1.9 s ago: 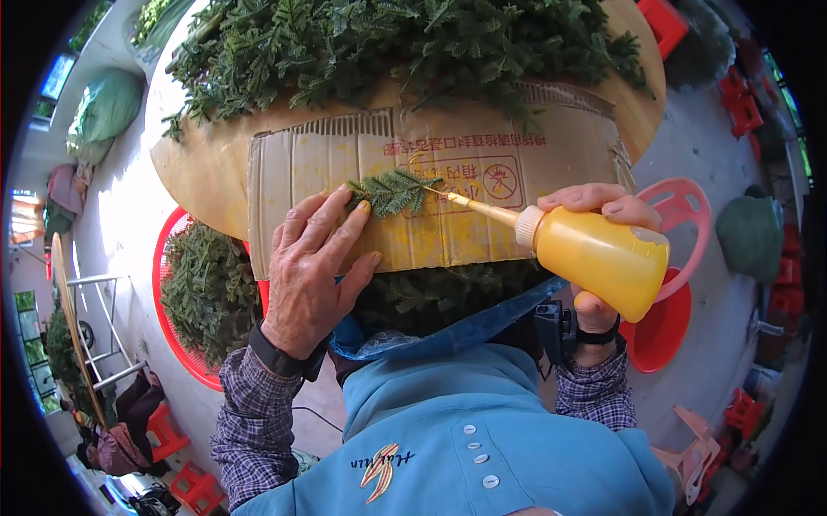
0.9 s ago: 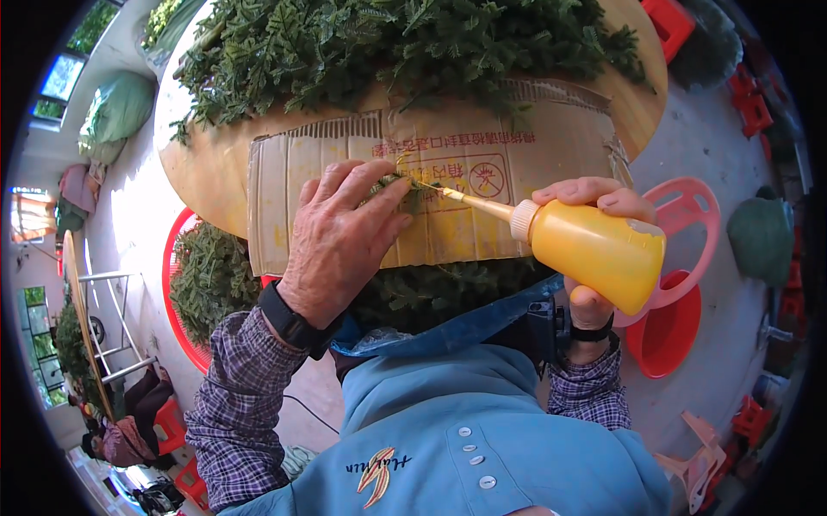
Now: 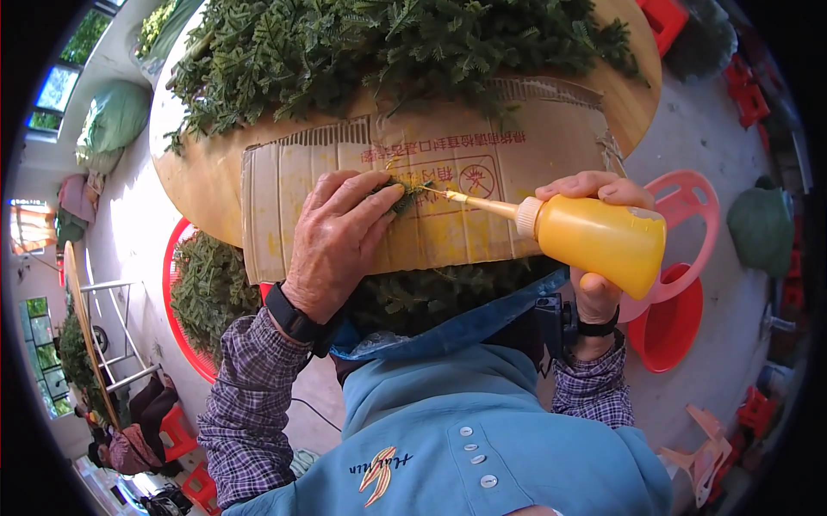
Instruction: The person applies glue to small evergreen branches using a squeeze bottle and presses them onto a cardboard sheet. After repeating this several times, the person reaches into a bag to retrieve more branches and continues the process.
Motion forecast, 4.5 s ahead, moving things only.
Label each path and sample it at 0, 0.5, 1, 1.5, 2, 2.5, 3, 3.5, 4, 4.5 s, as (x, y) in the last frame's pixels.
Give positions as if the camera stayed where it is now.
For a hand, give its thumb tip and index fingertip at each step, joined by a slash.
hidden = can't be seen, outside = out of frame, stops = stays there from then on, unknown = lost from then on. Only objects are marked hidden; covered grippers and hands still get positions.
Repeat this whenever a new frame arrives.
yellow squeeze glue bottle: (594, 240) (624, 254) (612, 250) (627, 270) (560, 325) (434, 330) (428, 345) (435, 363) (453, 376) (463, 387)
small evergreen sprig: hidden hidden hidden (356, 215) (348, 210) (357, 207) (361, 206) (362, 200) stops
left hand: (382, 215)/(395, 187) (384, 318)/(396, 284) (289, 150)/(287, 118) (315, 211)/(312, 205) (337, 245)/(336, 219) (359, 240)/(352, 214) (360, 238)/(354, 213) (360, 233)/(353, 209) (360, 223)/(351, 204) (356, 217)/(346, 202)
right hand: (587, 302)/(613, 186) (624, 303)/(639, 202) (612, 300)/(624, 197) (627, 332)/(648, 216) (522, 404)/(591, 276) (397, 371)/(442, 290) (389, 374)/(428, 318) (397, 388)/(433, 340) (408, 385)/(450, 353) (417, 392)/(462, 357)

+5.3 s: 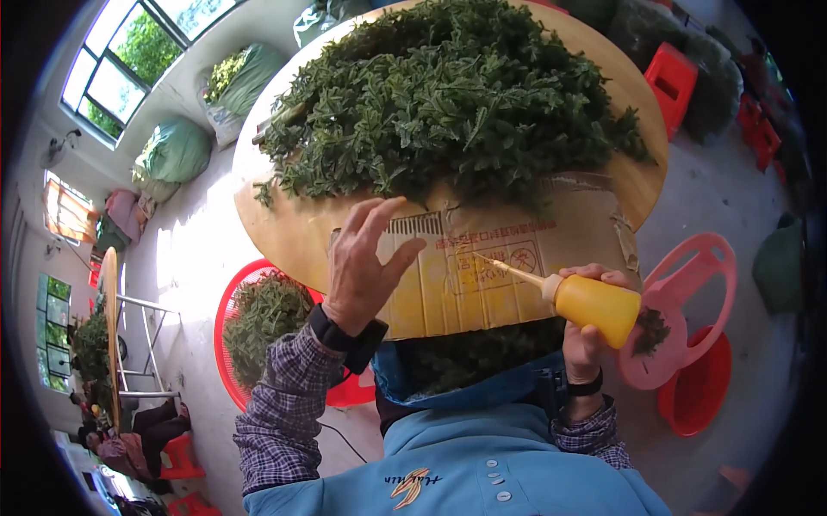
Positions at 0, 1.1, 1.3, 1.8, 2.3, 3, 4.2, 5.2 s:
yellow squeeze glue bottle: (594, 306) (586, 296) (587, 297) (540, 334) (510, 328) (532, 351) (603, 372) (612, 326)
small evergreen sprig: hidden (428, 246) (433, 263) (440, 262) (442, 258) (443, 261) (422, 319) hidden
left hand: (420, 245)/(407, 216) (428, 271)/(428, 262) (436, 281)/(430, 264) (439, 274)/(422, 245) (441, 274)/(423, 246) (431, 272)/(422, 244) (412, 312)/(407, 300) (335, 193)/(347, 182)
right hand: (588, 339)/(609, 278) (583, 324)/(599, 259) (582, 326)/(600, 260) (510, 385)/(560, 300) (474, 365)/(520, 298) (495, 386)/(543, 323) (577, 421)/(625, 342) (604, 369)/(631, 294)

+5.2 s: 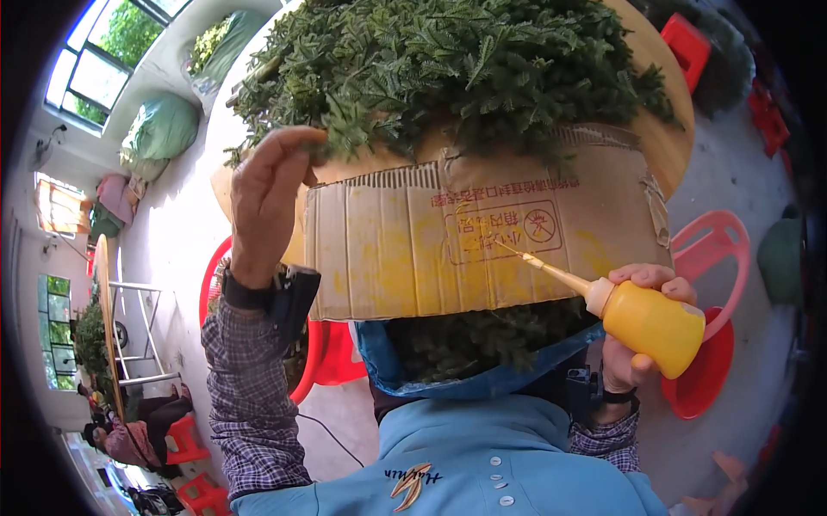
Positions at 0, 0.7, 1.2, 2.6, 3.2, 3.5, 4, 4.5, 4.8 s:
yellow squeeze glue bottle: (649, 324) (646, 358) (604, 324) (478, 368) (502, 389) (518, 401) (542, 405) (618, 394) (689, 334)
small evergreen sprig: hidden (395, 234) (409, 240) (408, 239) (411, 238) (410, 239) (408, 239) (416, 264) hidden
small forked evergreen sprig: (346, 126) (460, 232) (458, 235) (440, 218) (439, 221) (435, 221) (428, 224) (423, 250) hidden
left hand: (301, 150)/(316, 136) (358, 223)/(356, 190) (390, 279)/(394, 238) (399, 276)/(403, 240) (400, 277)/(404, 243) (395, 277)/(402, 240) (390, 278)/(399, 241) (391, 289)/(399, 266) (420, 354)/(434, 336)
right hand: (637, 380)/(671, 284) (613, 426)/(675, 315) (576, 383)/(632, 278) (432, 395)/(491, 336) (452, 414)/(516, 361) (470, 431)/(540, 378) (492, 438)/(565, 383) (568, 444)/(648, 368) (669, 383)/(723, 290)

